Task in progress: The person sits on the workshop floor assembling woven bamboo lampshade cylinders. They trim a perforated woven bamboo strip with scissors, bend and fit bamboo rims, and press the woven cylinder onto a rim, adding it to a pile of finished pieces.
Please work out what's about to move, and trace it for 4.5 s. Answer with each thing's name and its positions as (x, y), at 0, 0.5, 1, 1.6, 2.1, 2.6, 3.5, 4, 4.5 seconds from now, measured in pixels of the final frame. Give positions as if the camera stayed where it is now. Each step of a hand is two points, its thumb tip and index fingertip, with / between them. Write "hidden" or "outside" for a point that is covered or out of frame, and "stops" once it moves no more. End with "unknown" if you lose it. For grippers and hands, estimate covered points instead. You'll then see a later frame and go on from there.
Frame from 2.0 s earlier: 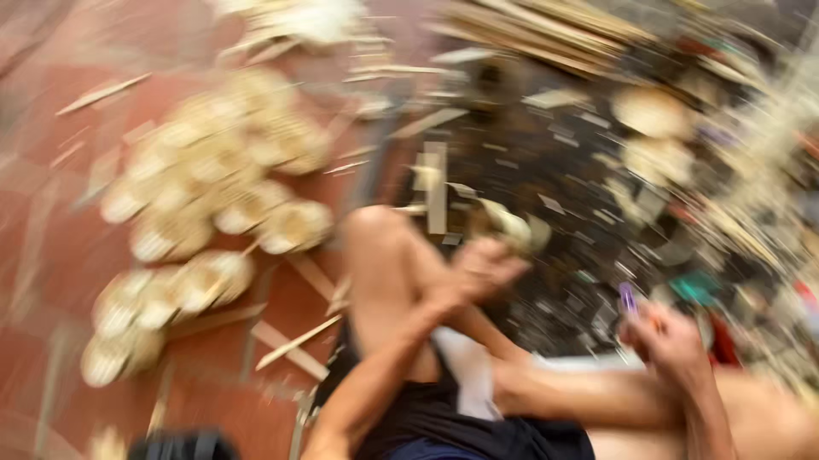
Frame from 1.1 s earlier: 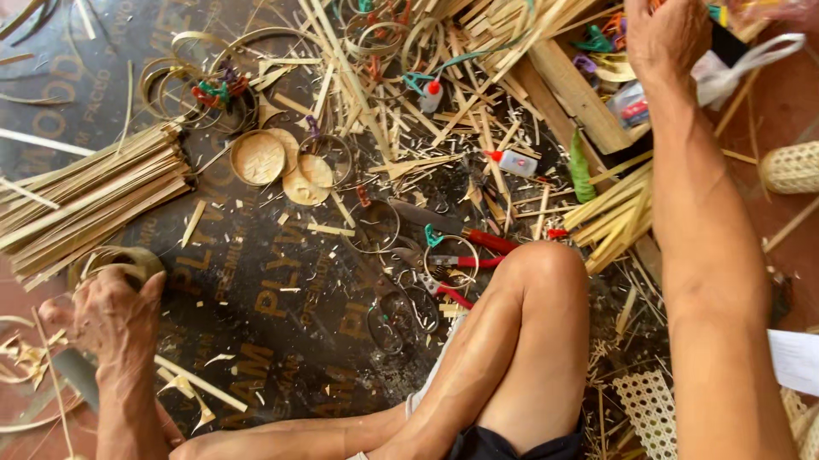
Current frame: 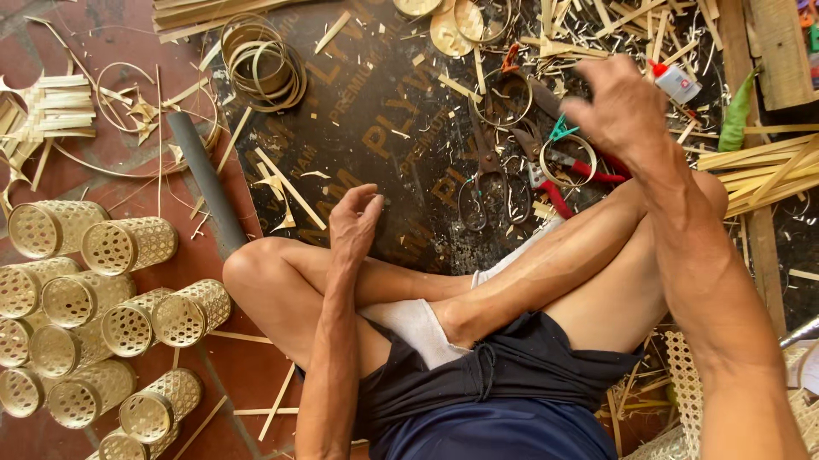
bamboo ring with teal clip: (567, 158) (476, 172) (391, 185) (368, 185) (390, 198) (386, 210) (320, 85) (307, 60) hidden
bamboo ring with orange clip: (504, 97) (504, 97) (504, 97) (449, 97) (413, 200) (402, 223) (337, 105) (318, 58) hidden
bamboo ring with purple clip: (484, 15) (484, 15) (484, 15) (484, 15) (484, 15) (484, 15) (483, 13) (482, 12) (445, 194)
left hand: (379, 198)/(374, 186) (440, 219)/(449, 226) (394, 199)/(398, 210) (380, 183)/(391, 178) (419, 207)/(426, 209) (425, 232)/(425, 233) (317, 60)/(311, 37) (293, 30)/(277, 2) (439, 181)/(445, 187)
right hand: (560, 111)/(567, 81) (450, 231)/(452, 208) (495, 151)/(491, 157) (454, 121)/(446, 112) (434, 197)/(430, 197) (439, 216)/(442, 220) outside outside (455, 173)/(454, 154)

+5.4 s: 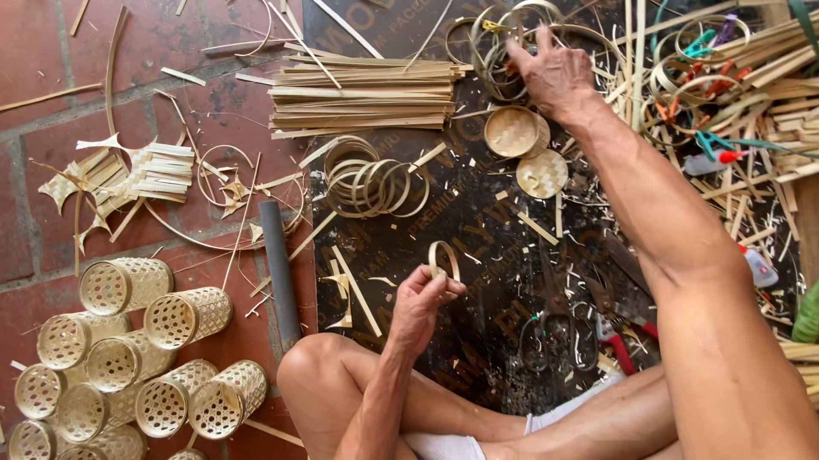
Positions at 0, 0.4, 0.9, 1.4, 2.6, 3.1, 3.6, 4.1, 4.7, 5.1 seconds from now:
bamboo ring with purple clip: (443, 264) (447, 282) (488, 334) (473, 327) (441, 297) (437, 306) (441, 351) (438, 367) (458, 363) (436, 342)
bunch of clipped bamboo rings: (512, 57) (512, 57) hidden hidden (531, 71) (548, 239) (488, 361) (478, 378) (488, 378) (468, 339)
left hand: (440, 276)/(445, 279) (441, 292)/(449, 289) (513, 372)/(505, 358) (465, 349)/(473, 336) (462, 303)/(470, 295) (485, 320)/(487, 297) (490, 380)/(491, 381) (478, 380)/(489, 372) (486, 376)/(492, 374) (458, 334)/(468, 341)
right hand: (537, 49)/(524, 46) (555, 178)/(554, 157) (515, 404)/(507, 385) (600, 400)/(605, 395) (532, 87)/(520, 76) (566, 270)/(560, 252) (498, 401)/(507, 388) (509, 377)/(499, 380) (513, 369)/(514, 366) (485, 384)/(480, 356)

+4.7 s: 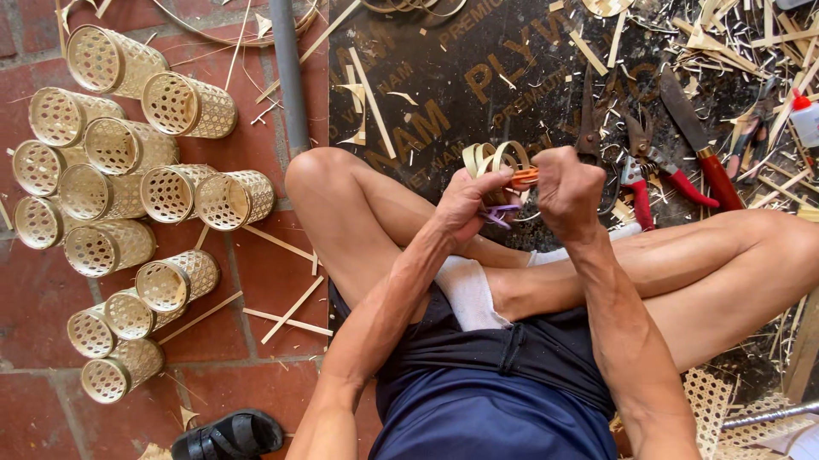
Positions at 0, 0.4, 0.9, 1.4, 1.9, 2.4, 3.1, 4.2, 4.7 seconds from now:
bamboo ring with purple clip: (477, 161) (455, 147) (454, 152) (453, 152) (430, 146) (468, 156) (461, 156) (433, 84) (449, 128)
bunch of clipped bamboo rings: (508, 172) (494, 142) (516, 142) (511, 163) (451, 151) (496, 159) (480, 161) (449, 92) (476, 126)
bamboo ring with yellow clip: hidden hidden hidden hidden hidden hidden hidden outside (506, 128)
left hand: (507, 170)/(512, 172) (482, 136)/(490, 147) (492, 149)/(496, 158) (492, 154)/(503, 162) (452, 143)/(459, 137) (515, 195)/(517, 179) (491, 182)/(495, 172) (438, 81)/(457, 73) (498, 149)/(504, 142)
right hand: (542, 150)/(540, 158) (503, 180)/(502, 158) (529, 166)/(521, 174) (536, 144)/(535, 168) (502, 229)/(528, 192) (538, 184)/(530, 196) outside (536, 3)/(534, 6) (534, 161)/(533, 117)

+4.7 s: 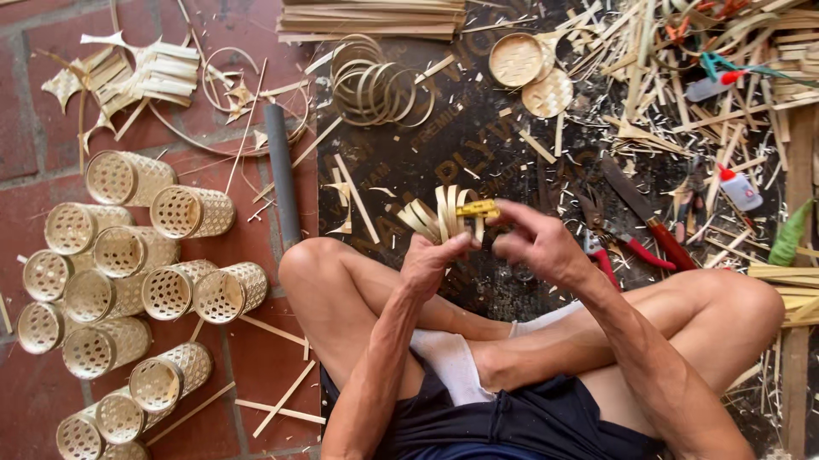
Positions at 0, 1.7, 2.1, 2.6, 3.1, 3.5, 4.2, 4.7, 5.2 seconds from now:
small glue bottle with red cap: (710, 86) (710, 86) (710, 86) (710, 86) (701, 124) (678, 142) (671, 176) stops
bunch of clipped bamboo rings: (448, 213) (438, 64) (427, 71) stops
bamboo ring with yellow clip: (473, 215) (454, 65) stops
bamboo ring with orange clip: hidden hidden (663, 29) (447, 254) (464, 229) (479, 237) (497, 284) (532, 302) (457, 230)
left hand: (467, 236)/(472, 228) (451, 106)/(454, 73) (490, 157)/(489, 137) (442, 254)/(455, 268) (465, 246)/(464, 257) (472, 256)/(469, 262) (484, 290)/(482, 291) (521, 297)/(509, 306) (456, 232)/(471, 236)

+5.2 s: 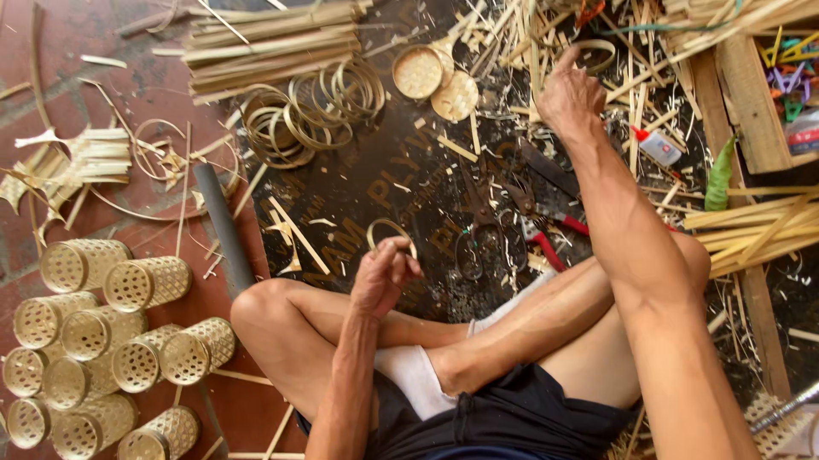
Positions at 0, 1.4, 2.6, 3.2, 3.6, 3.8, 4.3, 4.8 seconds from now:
perforated woven bamboo strip: (715, 428) (715, 428) (715, 428) outside (682, 388) (394, 311) (282, 297) (290, 292)
bamboo ring with orange clip: (390, 240) (418, 238) hidden hidden hidden hidden hidden hidden
bamboo ring with green clip: (590, 56) (455, 234) hidden hidden hidden hidden hidden hidden
left hand: (390, 243)/(405, 244) (434, 266)/(432, 270) (348, 219)/(340, 197) (359, 282)/(357, 265) (503, 406)/(518, 354) (473, 382)/(485, 343) (375, 283)/(393, 276) (382, 264)/(395, 258)
right hand: (553, 84)/(566, 65) (459, 210)/(450, 219) (780, 133)/outside outside (597, 380)/(673, 316) (391, 322)/(404, 252) (460, 234)/(473, 209) (484, 255)/(500, 211)

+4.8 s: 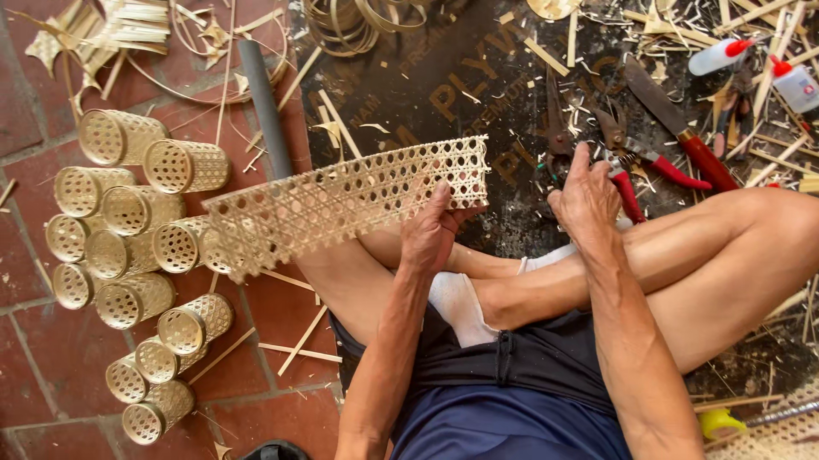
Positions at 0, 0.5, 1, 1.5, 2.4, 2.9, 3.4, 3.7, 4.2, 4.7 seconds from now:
perforated woven bamboo strip: (348, 202) (328, 155) (370, 172) (370, 187) (374, 193) (382, 192) (378, 197) (379, 194) (386, 201) (363, 273)
dark metal scissors: (558, 141) (539, 162) (516, 181) (509, 186) (512, 178) (518, 184) (514, 186) (512, 191) (520, 189) (540, 180)
left hand: (442, 188)/(458, 183) (437, 137)/(443, 133) (470, 152)/(482, 153) (457, 157)/(476, 158) (470, 167)/(478, 159) (473, 175)/(485, 174) (474, 175)/(485, 172) (472, 177)/(482, 175) (476, 184)/(486, 182) (429, 195)/(433, 173)
right hand: (553, 195)/(584, 146) (521, 203)/(522, 166) (498, 221)/(495, 172) (496, 229)/(493, 171) (501, 218)/(497, 186) (506, 226)/(499, 195) (506, 227)/(503, 198) (508, 223)/(504, 201) (514, 220)/(507, 195) (524, 218)/(521, 169)

